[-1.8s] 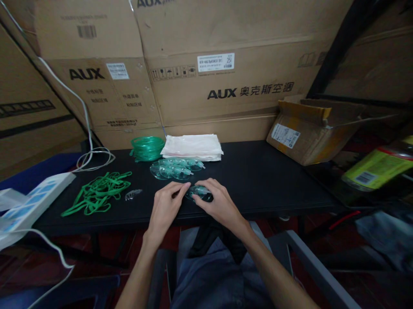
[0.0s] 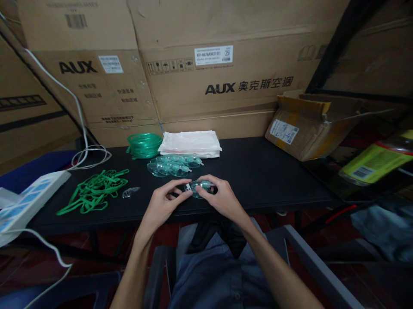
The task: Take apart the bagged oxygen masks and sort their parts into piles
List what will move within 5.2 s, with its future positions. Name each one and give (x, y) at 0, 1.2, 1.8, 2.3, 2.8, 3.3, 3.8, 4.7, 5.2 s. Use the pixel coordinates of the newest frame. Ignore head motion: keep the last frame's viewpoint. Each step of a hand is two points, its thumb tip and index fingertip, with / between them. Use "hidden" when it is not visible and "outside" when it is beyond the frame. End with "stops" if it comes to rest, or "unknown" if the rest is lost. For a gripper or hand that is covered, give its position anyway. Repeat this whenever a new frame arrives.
left hand: (191, 192)/(190, 183) (187, 186)/(185, 184) (186, 185)/(187, 186) (192, 184)/(191, 177) (196, 180)/(195, 177) (198, 181)/(196, 181) (197, 182)/(195, 184) (200, 184)/(197, 186) (192, 180)/(189, 170)
right hand: (197, 187)/(195, 185) (197, 191)/(191, 181) (196, 188)/(193, 178) (196, 192)/(199, 177) (202, 181)/(200, 183) (203, 182)/(201, 183) (202, 183)/(199, 183) (208, 177)/(203, 178) (209, 178)/(203, 175)

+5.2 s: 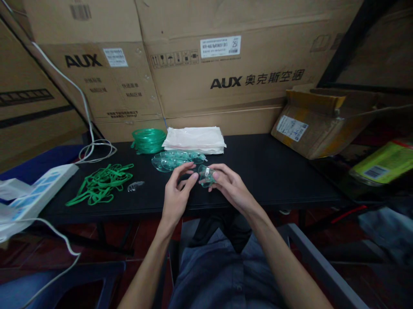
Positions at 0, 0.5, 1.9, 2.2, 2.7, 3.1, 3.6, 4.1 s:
clear green oxygen mask: (206, 177) (199, 183) (197, 186) (194, 184) (201, 185) (198, 189) stops
left hand: (196, 175)/(193, 165) (196, 180)/(194, 182) (198, 180)/(198, 178) (193, 180)/(192, 177) (200, 181)/(201, 179) (200, 187)/(201, 184) (200, 188)/(199, 189) (200, 187)/(199, 187)
right hand: (213, 173)/(208, 170) (202, 185)/(202, 175) (202, 185)/(201, 184) (195, 195)/(193, 180) (203, 189)/(193, 182) (207, 191)/(201, 184) (205, 196)/(198, 194) (206, 192)/(199, 191)

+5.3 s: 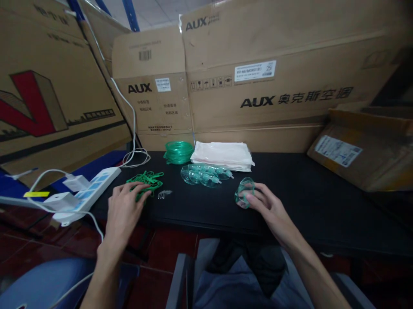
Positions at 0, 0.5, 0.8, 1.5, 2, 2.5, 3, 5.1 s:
clear green oxygen mask: (245, 193) (248, 192) (254, 191) (283, 197) (301, 201) (296, 201) (288, 203) (265, 198)
green elastic strap: hidden (136, 187) (137, 157) (252, 204) (261, 209) (242, 211) (244, 219) (231, 167)
left hand: (149, 190)/(150, 188) (138, 178)/(139, 180) (139, 130)/(137, 128) (236, 201)/(241, 205) (250, 198)/(250, 198) (224, 193)/(223, 195) (232, 197)/(235, 188) (222, 140)/(218, 141)
right hand: (247, 194)/(245, 188) (249, 194)/(246, 187) (256, 190)/(254, 188) (287, 190)/(279, 193) (300, 191)/(295, 202) (290, 196)/(290, 202) (286, 198)/(280, 202) (256, 200)/(257, 200)

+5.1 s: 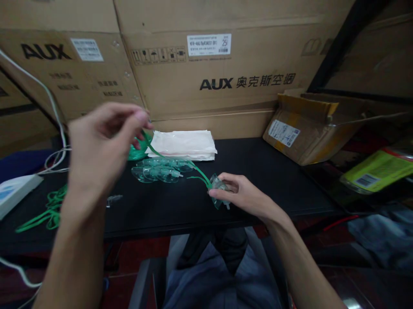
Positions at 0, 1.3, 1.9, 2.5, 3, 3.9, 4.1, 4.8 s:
green elastic strap: (181, 162) (204, 177) (202, 182) (204, 186) (206, 188) (209, 187) (207, 186) (206, 192)
left hand: (161, 129)/(162, 130) (214, 185)/(217, 186) (216, 189)/(217, 172) (217, 190)/(219, 181) (219, 196)/(221, 186) (215, 191)/(215, 184) (218, 195)/(219, 184) (196, 182)/(200, 181)
right hand: (209, 195)/(213, 193) (221, 186)/(216, 174) (221, 188)/(225, 175) (221, 189)/(220, 188) (225, 188)/(220, 190) (235, 186)/(236, 187) (225, 188)/(227, 176) (223, 192)/(218, 181)

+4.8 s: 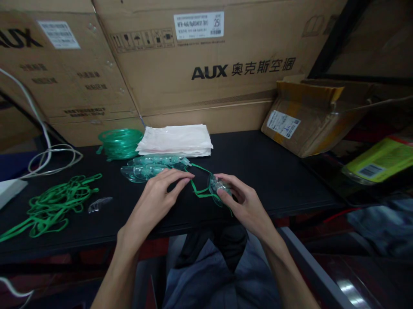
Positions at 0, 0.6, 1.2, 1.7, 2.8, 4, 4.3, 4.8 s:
clear green oxygen mask: (219, 189) (220, 190) (218, 192) (220, 185) (216, 188) (213, 195) (213, 196) (214, 198)
left hand: (189, 181)/(194, 179) (200, 194)/(202, 197) (204, 195)/(208, 200) (201, 182)/(210, 176) (205, 186)/(207, 182) (206, 187)/(208, 185) (207, 189)/(209, 185) (210, 194)/(211, 187)
right hand: (218, 190)/(213, 179) (218, 191)/(213, 180) (217, 194)/(213, 184) (223, 192)/(222, 180) (220, 197)/(221, 182) (218, 194)/(215, 186) (215, 193)/(212, 187) (213, 190)/(212, 192)

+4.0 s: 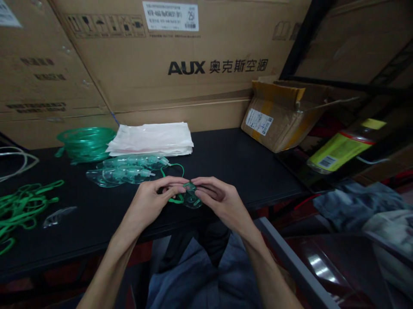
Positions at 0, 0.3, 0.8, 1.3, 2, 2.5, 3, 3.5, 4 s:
clear green oxygen mask: (192, 195) (192, 196) (193, 198) (191, 198) (188, 194) (195, 179) (214, 174) (205, 169) (210, 168)
green elastic strap: (177, 191) (177, 190) (176, 193) (180, 191) (183, 191) (179, 189) (182, 191) (175, 190) (185, 184)
left hand: (185, 187)/(188, 185) (185, 189)/(188, 185) (189, 194)/(190, 187) (191, 195)/(190, 188) (186, 194)/(185, 189) (192, 193)/(187, 184) (168, 206)/(168, 205) (160, 208)/(164, 211) (167, 203)/(171, 205)
right hand: (196, 194)/(192, 186) (193, 193)/(190, 187) (191, 190)/(190, 192) (199, 188)/(198, 191) (210, 190)/(210, 192) (194, 189)/(193, 177) (215, 181)/(210, 168) (207, 170)/(204, 166) (214, 164)/(210, 163)

